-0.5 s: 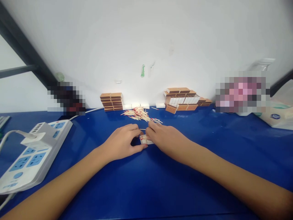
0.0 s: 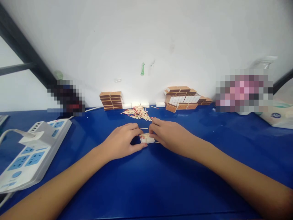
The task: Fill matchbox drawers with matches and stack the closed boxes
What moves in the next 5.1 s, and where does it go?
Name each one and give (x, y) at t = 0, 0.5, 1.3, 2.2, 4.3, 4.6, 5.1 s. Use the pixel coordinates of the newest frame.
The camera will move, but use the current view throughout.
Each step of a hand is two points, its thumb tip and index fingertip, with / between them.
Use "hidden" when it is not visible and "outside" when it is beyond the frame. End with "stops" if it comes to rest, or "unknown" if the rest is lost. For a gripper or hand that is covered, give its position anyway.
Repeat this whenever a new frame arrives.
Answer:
right hand: (155, 133)/(153, 135) (152, 133)/(155, 135) (150, 139)/(145, 143) (151, 135)/(153, 135) (242, 86)/(276, 69) (237, 89)/(262, 77) (270, 73)/(279, 64)

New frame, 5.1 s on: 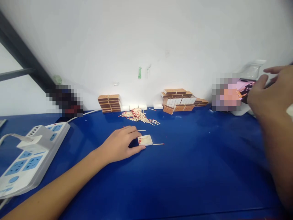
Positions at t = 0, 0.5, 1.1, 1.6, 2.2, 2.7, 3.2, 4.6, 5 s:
bunch of red-tipped matches: hidden (151, 122) (154, 122) (153, 123) (155, 122) (153, 123) (154, 125) (155, 129) (147, 133)
right hand: (260, 76)/(267, 68) (153, 123)/(155, 119) (160, 121)/(160, 123) (157, 119)/(159, 122) (153, 122)/(157, 121) (157, 123)/(160, 124) (160, 124)/(162, 127) (158, 127)/(161, 131) (152, 131)/(154, 136)

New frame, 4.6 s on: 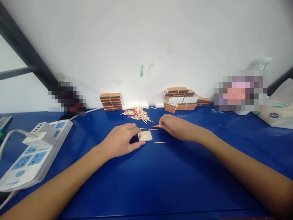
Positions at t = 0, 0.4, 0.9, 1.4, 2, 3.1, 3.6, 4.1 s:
bunch of red-tipped matches: (156, 126) (148, 131) (146, 136) (146, 136) (146, 136) (146, 140) stops
left hand: (144, 141)/(141, 134) (145, 142)/(142, 135) (145, 143)/(141, 137) (145, 143)/(142, 136) (146, 143)/(142, 137) (146, 146)/(142, 140) stops
right hand: (159, 125)/(162, 129) (153, 129)/(155, 133) (150, 136)/(151, 137) (153, 134)/(153, 137) (149, 137)/(152, 140) (145, 138)/(147, 139) stops

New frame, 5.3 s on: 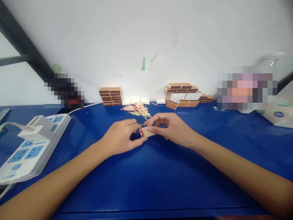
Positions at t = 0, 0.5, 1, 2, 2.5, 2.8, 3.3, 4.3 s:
bunch of red-tipped matches: hidden hidden hidden (144, 114) (145, 114) (147, 116) (150, 122) (145, 133)
left hand: (145, 138)/(142, 132) (145, 142)/(141, 136) (144, 144)/(140, 138) (142, 137)/(138, 132) (144, 141)/(140, 136) stops
right hand: (147, 129)/(149, 127) (155, 125)/(156, 127) (143, 125)/(146, 126) (147, 136)/(149, 135) (143, 116)/(149, 116) (150, 117)/(154, 118) (154, 124)/(159, 125) (152, 132)/(154, 136)

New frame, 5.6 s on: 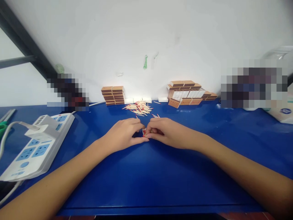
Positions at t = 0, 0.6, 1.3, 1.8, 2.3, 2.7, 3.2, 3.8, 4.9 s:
white matchbox drawer: (147, 133) (148, 134) (149, 134) (150, 134) (150, 134) (150, 134) (145, 120) (144, 117) (142, 116)
brown matchbox sleeve: (208, 92) (208, 92) (208, 92) (208, 92) (208, 92) (210, 92) (202, 72) (156, 108) (151, 111)
bunch of red-tipped matches: (146, 131) (146, 133) (149, 134) (150, 134) (150, 134) (150, 134) (144, 120) (144, 117) (142, 116)
left hand: (147, 138)/(142, 133) (148, 140)/(142, 134) (148, 140)/(142, 134) (148, 140)/(145, 133) (147, 141)/(144, 134) (148, 141)/(144, 134) (144, 126)/(139, 120) (142, 123)/(139, 116) (144, 124)/(139, 111)
right hand: (148, 135)/(150, 137) (147, 134)/(152, 137) (151, 132)/(152, 135) (154, 122)/(157, 124) (215, 86)/(216, 87) (205, 93)/(208, 96) (205, 74)/(203, 76) (158, 104)/(161, 110) (153, 111)/(147, 105)

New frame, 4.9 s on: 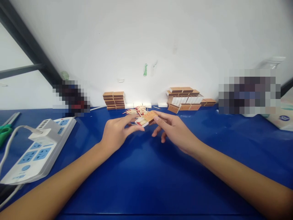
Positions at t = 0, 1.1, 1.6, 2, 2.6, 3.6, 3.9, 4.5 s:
brown matchbox sleeve: (151, 117) (111, 91) (108, 91) stops
white matchbox drawer: (163, 105) (163, 105) (163, 105) (163, 105) hidden (141, 137) stops
single red-tipped match: hidden hidden hidden (156, 106) (156, 106) (153, 107) (148, 124) (141, 135)
left hand: (144, 129)/(139, 117) (110, 96)/(108, 91) (107, 92)/(105, 87) (137, 122)/(139, 116) (139, 134)/(140, 130) (142, 142)/(141, 135) stops
right hand: (153, 117)/(147, 110) (153, 121)/(151, 118) (156, 118)/(157, 121) (182, 103)/(182, 105) unknown

